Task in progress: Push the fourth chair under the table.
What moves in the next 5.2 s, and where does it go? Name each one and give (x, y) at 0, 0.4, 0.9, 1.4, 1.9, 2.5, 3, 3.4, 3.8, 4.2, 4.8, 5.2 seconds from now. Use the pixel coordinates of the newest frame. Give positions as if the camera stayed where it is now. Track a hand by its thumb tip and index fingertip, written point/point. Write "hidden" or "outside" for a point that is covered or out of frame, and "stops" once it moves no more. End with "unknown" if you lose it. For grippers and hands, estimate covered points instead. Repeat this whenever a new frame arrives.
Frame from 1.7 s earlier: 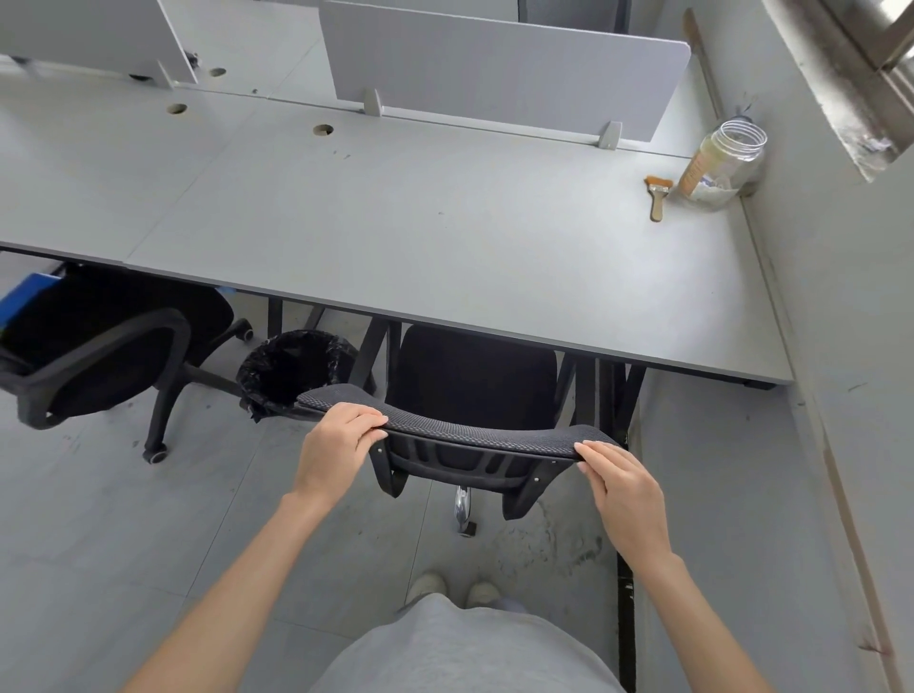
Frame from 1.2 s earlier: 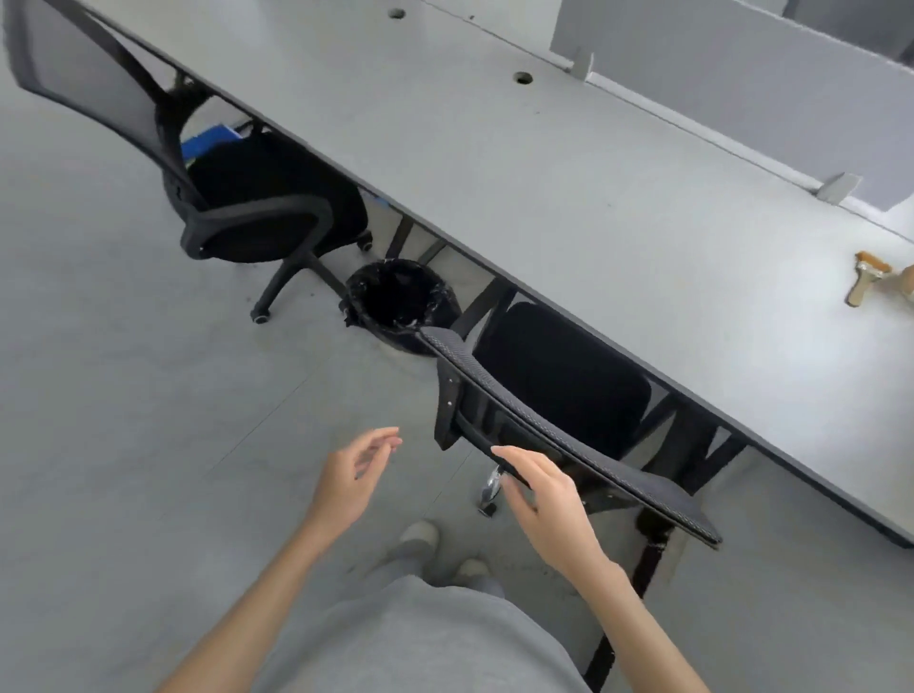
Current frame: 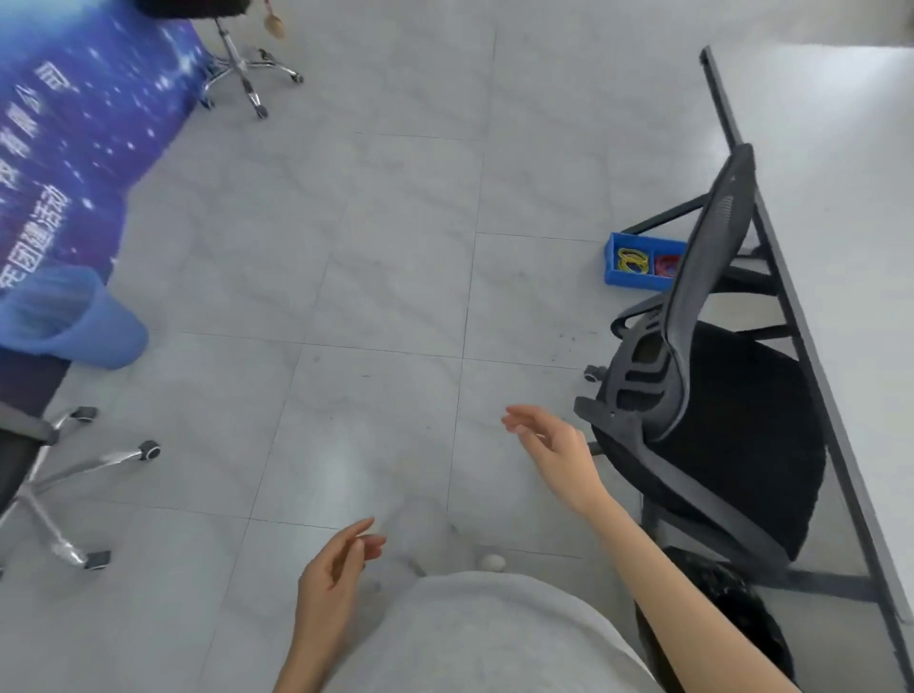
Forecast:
black mesh office chair: (700, 400) (700, 400) (700, 400) (700, 400) (685, 392) (654, 376) (631, 344) (604, 319) (601, 318) (613, 325) (612, 328) (617, 338)
left hand: (360, 541)/(381, 524) (387, 261)/(403, 250) (482, 139)/(497, 133) (637, 100)/(648, 102) (713, 186)/(733, 200) (655, 177)/(672, 176) (594, 170)/(611, 165) (546, 152)/(554, 164) (552, 155)/(566, 148) (557, 160)/(572, 155) (558, 149)/(573, 154) (519, 89)/(532, 92)
right hand: (518, 428)/(505, 412) (513, 309)/(505, 297) (567, 197)/(566, 183) (691, 168)/(708, 159) (652, 255)/(687, 263) (625, 229)/(639, 241) (592, 194)/(601, 234) (571, 212)/(584, 261) (565, 199)/(574, 242) (572, 201)/(581, 243) (569, 200)/(577, 244) (540, 128)/(561, 112)

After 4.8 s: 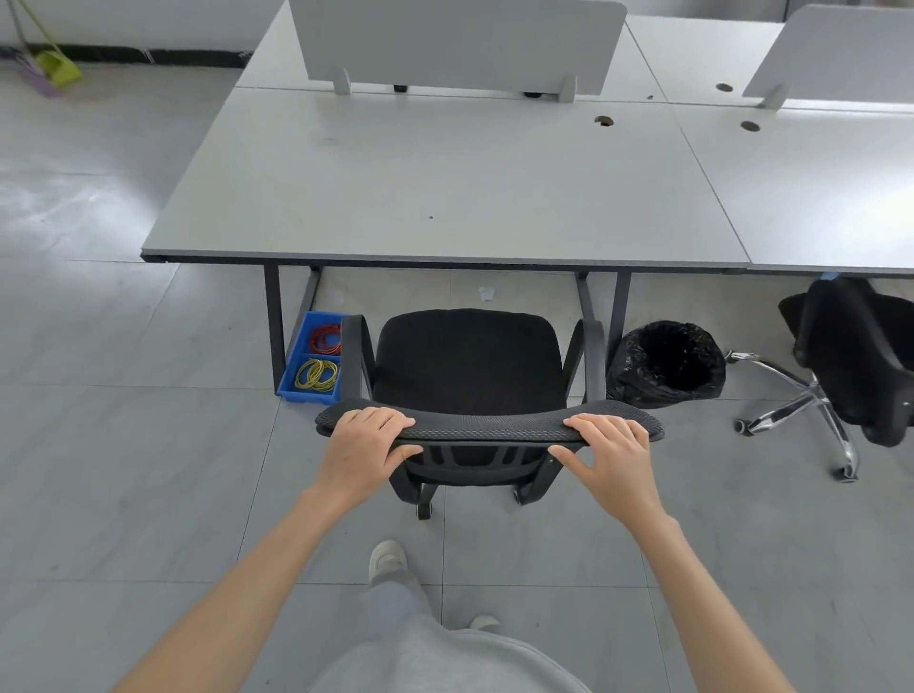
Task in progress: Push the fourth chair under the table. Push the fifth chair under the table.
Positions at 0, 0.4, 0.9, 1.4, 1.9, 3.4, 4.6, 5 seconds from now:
left hand: (414, 448)/(405, 429) (298, 512)/(309, 488) (37, 620)/(39, 597) outside outside outside outside outside
right hand: (555, 438)/(568, 432) (424, 474)/(406, 441) (255, 505)/(232, 502) (5, 367)/outside outside (121, 19)/(118, 11) outside outside

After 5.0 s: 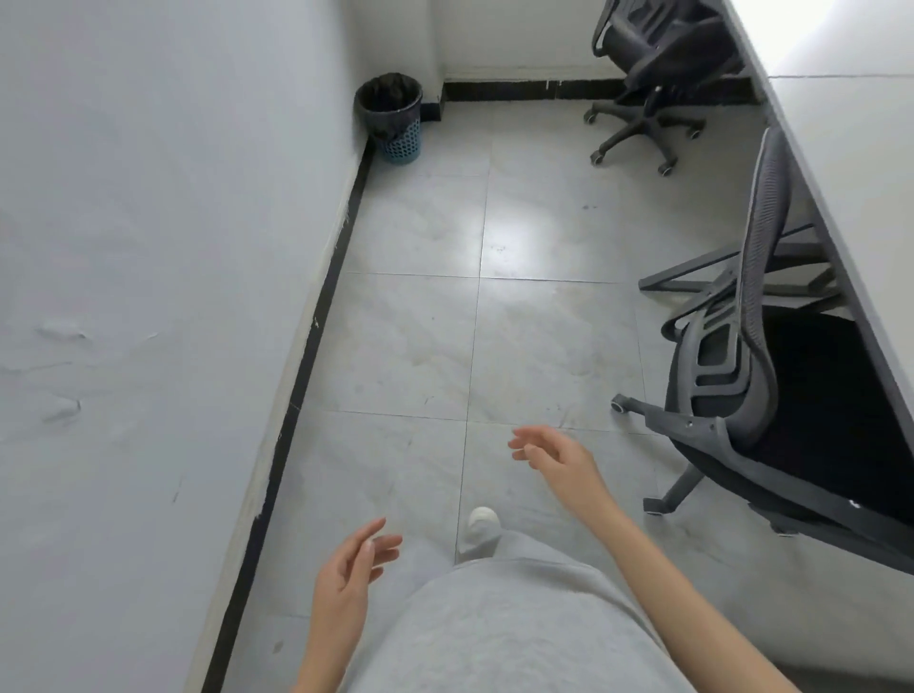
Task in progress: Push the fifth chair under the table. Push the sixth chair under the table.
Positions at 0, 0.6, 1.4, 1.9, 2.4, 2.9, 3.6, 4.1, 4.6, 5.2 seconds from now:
black mesh office chair with dark top edge: (778, 379) (778, 379) (747, 347) (757, 357) (760, 376) (733, 365) (721, 363) (718, 361) (719, 496) (719, 496)
left hand: (369, 540)/(389, 523) (442, 211)/(459, 207) (751, 186)/(776, 192) (758, 216)/(763, 217) (754, 244)/(754, 236) (692, 236)/(697, 226) (670, 232)/(667, 229) (674, 230)/(684, 227) (590, 151)/(603, 152) (498, 77)/(510, 75)
right hand: (528, 451)/(512, 436) (566, 276)/(560, 261) (741, 247)/(748, 270) (766, 267)/(777, 295) (781, 370)/(806, 383) (718, 345)/(730, 372) (700, 344)/(711, 374) (693, 331)/(701, 364) (637, 189)/(644, 172) (566, 141)/(565, 126)

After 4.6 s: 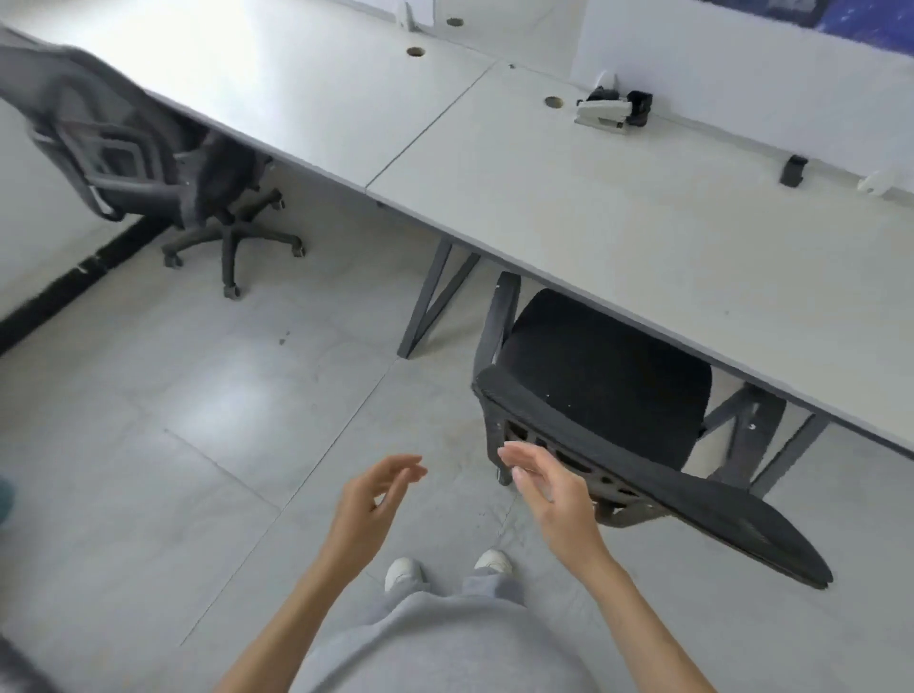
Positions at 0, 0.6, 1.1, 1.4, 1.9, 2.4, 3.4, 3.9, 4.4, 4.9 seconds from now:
dark grey mesh office chair: (157, 157) (157, 157) (157, 157) (157, 157) (157, 157) (151, 158) (135, 171) (163, 172) (195, 184) (165, 193)
left hand: (407, 473)/(425, 464) (123, 471)/(139, 451) outside outside outside outside outside outside (4, 78)/(13, 72) outside
right hand: (513, 472)/(499, 451) (310, 434)/(291, 425) (21, 259)/outside outside outside outside/(40, 62) outside outside/(20, 97) (75, 121)/(89, 109) (38, 158)/(38, 134)

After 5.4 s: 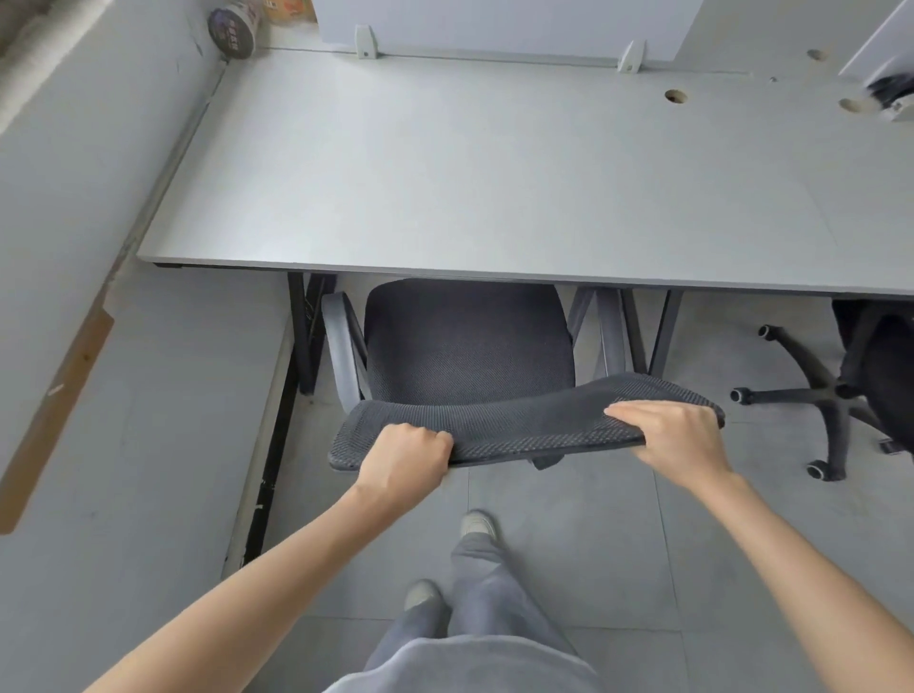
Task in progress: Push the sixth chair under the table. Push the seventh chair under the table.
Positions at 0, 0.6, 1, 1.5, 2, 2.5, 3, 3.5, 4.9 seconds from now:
black mesh office chair with dark top edge: (874, 372) (874, 372) (874, 372) (874, 372) (874, 372) (874, 372) (874, 372) (874, 372) outside
dark grey mesh office chair: (483, 393) (478, 357) (480, 342) (487, 337) (556, 330) stops
left hand: (419, 468)/(422, 465) (403, 340)/(400, 339) (414, 290)/(410, 291) (441, 293)/(445, 265) (484, 304)/(501, 290) (606, 477)/(629, 490) outside outside outside
right hand: (649, 444)/(612, 419) (586, 369)/(575, 351) (588, 320)/(576, 300) (552, 293)/(564, 283) (608, 350)/(618, 329) (637, 648)/(673, 632) outside outside outside

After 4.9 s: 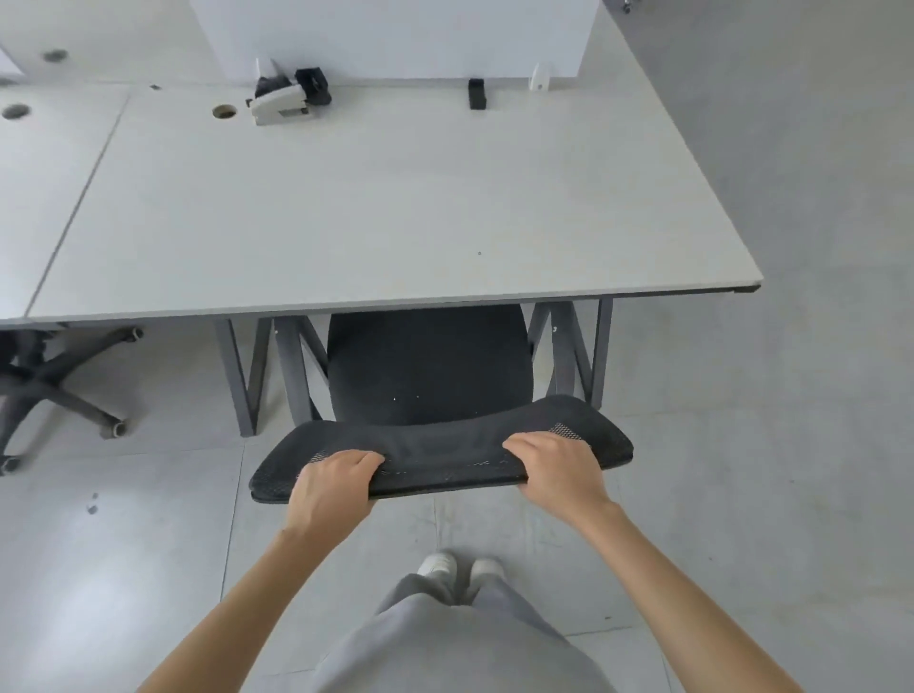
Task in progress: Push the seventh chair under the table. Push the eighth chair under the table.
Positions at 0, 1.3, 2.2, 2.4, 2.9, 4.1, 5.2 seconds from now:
black mesh office chair with dark top edge: (436, 414) (409, 425) (394, 447) (424, 424) (461, 363) (462, 332) (735, 296)
left hand: (352, 516)/(370, 485) (358, 551)/(352, 552) (257, 541)/(258, 545) (320, 511)/(313, 515) (385, 408)/(388, 400) (432, 338)/(434, 321) (842, 352)/(855, 356)
right hand: (530, 493)/(515, 464) (523, 479)/(511, 466) (459, 571)/(446, 570) (499, 523)/(490, 510) (549, 398)/(540, 387) (529, 340)/(532, 328) outside

